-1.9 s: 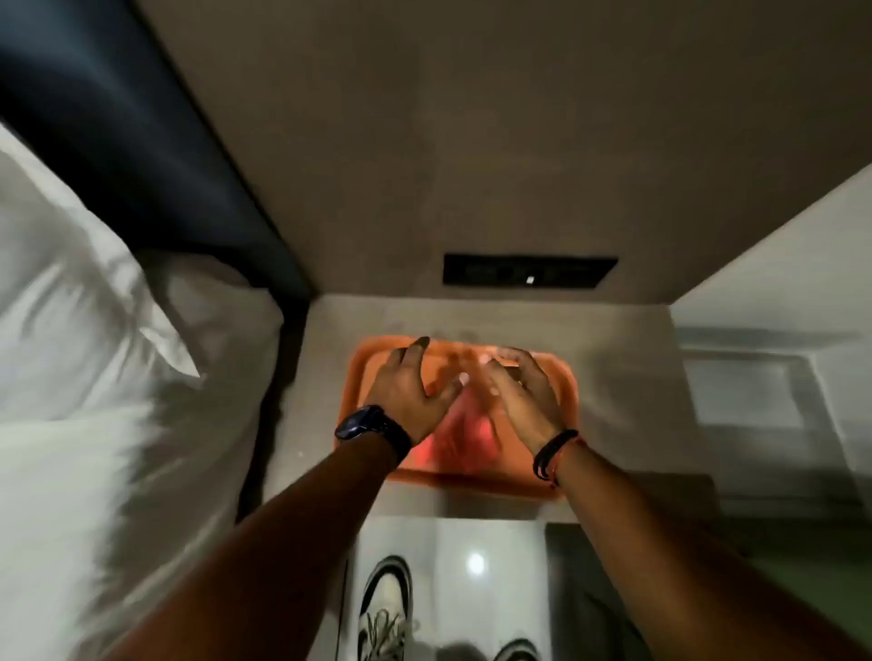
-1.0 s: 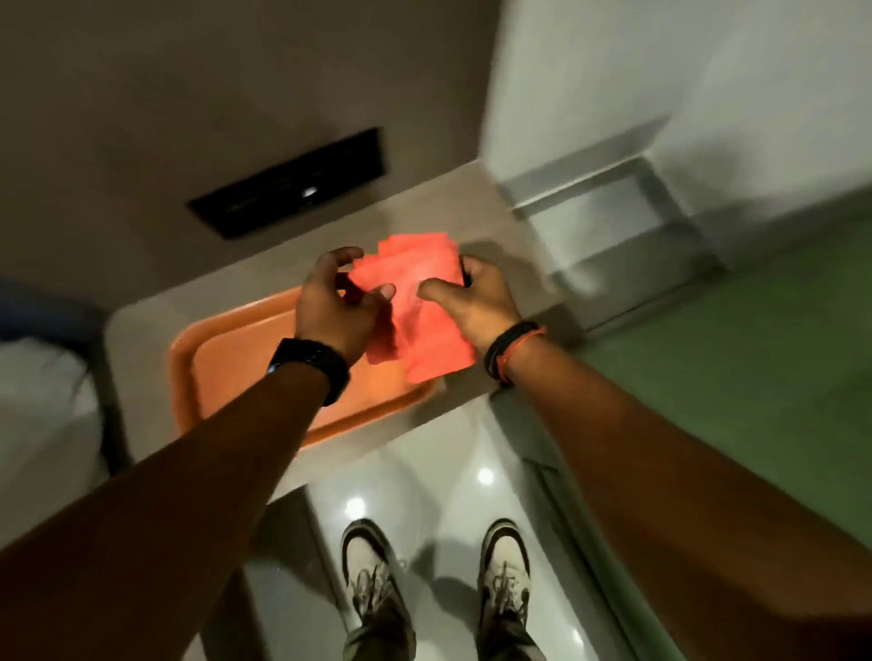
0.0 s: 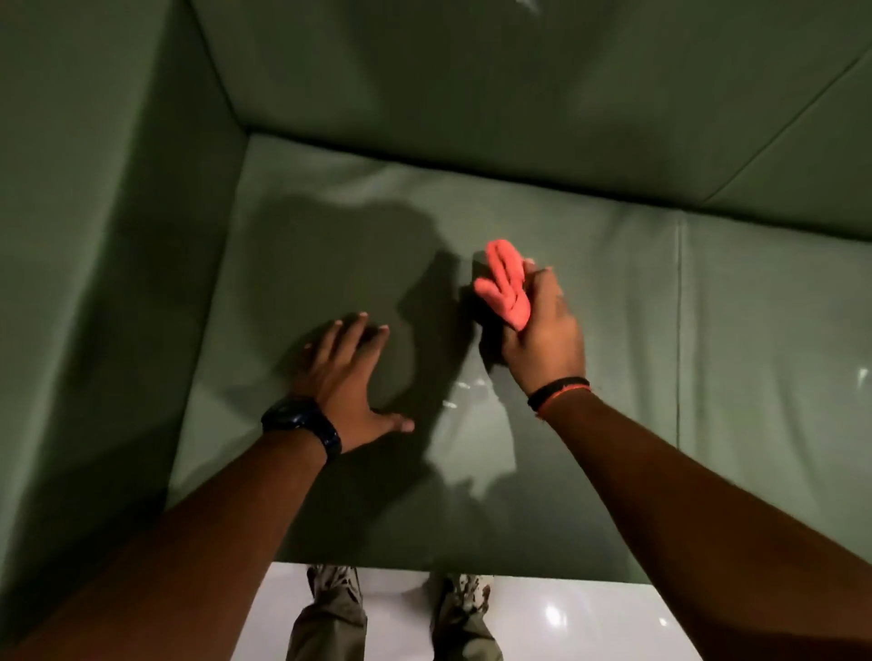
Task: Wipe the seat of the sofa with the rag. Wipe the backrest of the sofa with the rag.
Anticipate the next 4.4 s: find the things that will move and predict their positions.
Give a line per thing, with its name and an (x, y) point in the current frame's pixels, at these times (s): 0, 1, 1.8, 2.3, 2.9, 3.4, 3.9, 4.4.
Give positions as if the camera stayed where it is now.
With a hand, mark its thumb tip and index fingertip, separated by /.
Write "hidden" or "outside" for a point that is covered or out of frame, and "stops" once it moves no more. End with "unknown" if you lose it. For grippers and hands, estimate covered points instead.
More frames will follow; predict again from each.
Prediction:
orange-red rag: (504, 285) (480, 396) (496, 409) (517, 279) outside outside outside (590, 19)
left hand: (412, 425)/(381, 325) (408, 452)/(376, 341) (408, 452)/(378, 342) (418, 251)/(397, 157) outside outside outside outside
right hand: (501, 307)/(521, 273) (465, 421)/(438, 387) (482, 437)/(457, 411) (509, 241)/(490, 227) outside (544, 3)/outside (571, 7)/outside (570, 54)/(542, 65)

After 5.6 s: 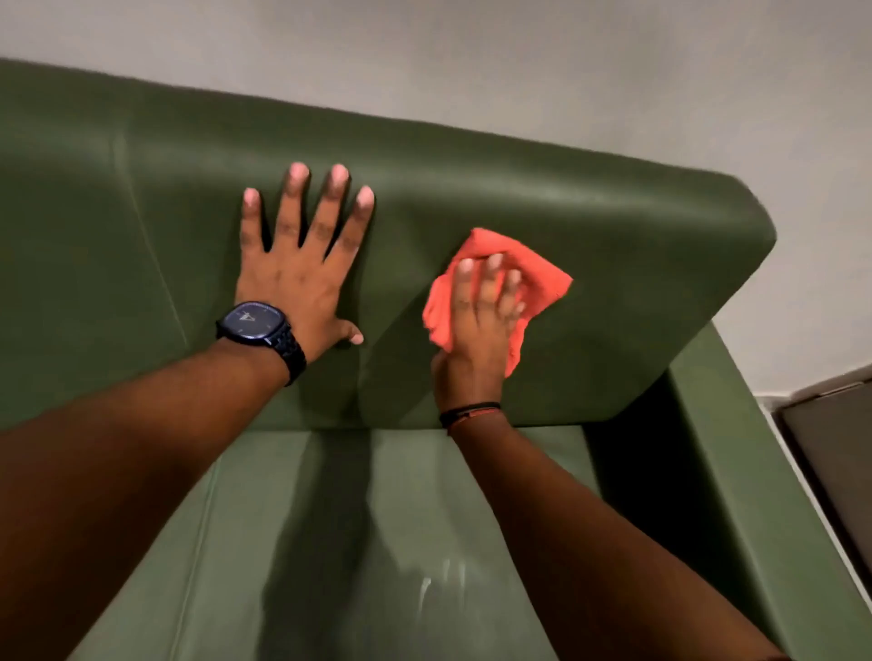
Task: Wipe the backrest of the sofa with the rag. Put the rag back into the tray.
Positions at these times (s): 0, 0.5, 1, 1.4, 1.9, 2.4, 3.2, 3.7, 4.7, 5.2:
orange-red rag: (493, 296) (432, 358) (486, 300) (474, 315) (484, 514) (449, 586) (459, 596) (430, 631) outside hidden
left hand: (356, 344)/(361, 190) (340, 349)/(346, 209) (329, 354)/(345, 215) (329, 356)/(346, 216) (356, 493)/(352, 379) outside/(317, 558) outside/(317, 555) outside/(317, 555) outside/(251, 610) unknown
right hand: (450, 341)/(468, 265) (413, 385)/(387, 353) (461, 330)/(449, 281) (453, 346)/(440, 294) (472, 543)/(477, 482) (414, 631)/(433, 559) (409, 610)/(437, 562) outside/(404, 611) outside/(335, 628) unknown

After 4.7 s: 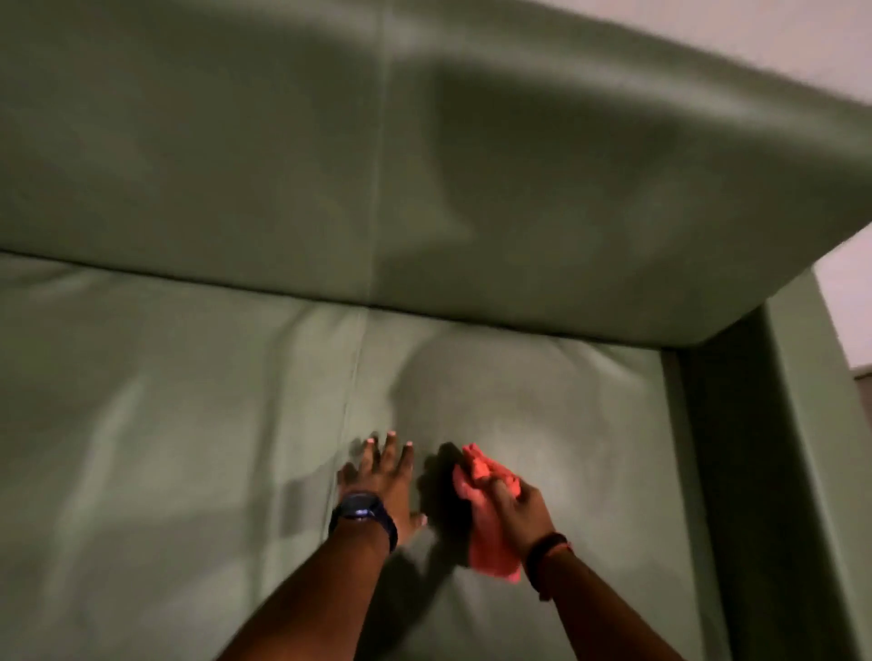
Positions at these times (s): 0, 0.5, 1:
orange-red rag: (488, 512) outside hidden
left hand: (422, 511)/(407, 436) outside unknown

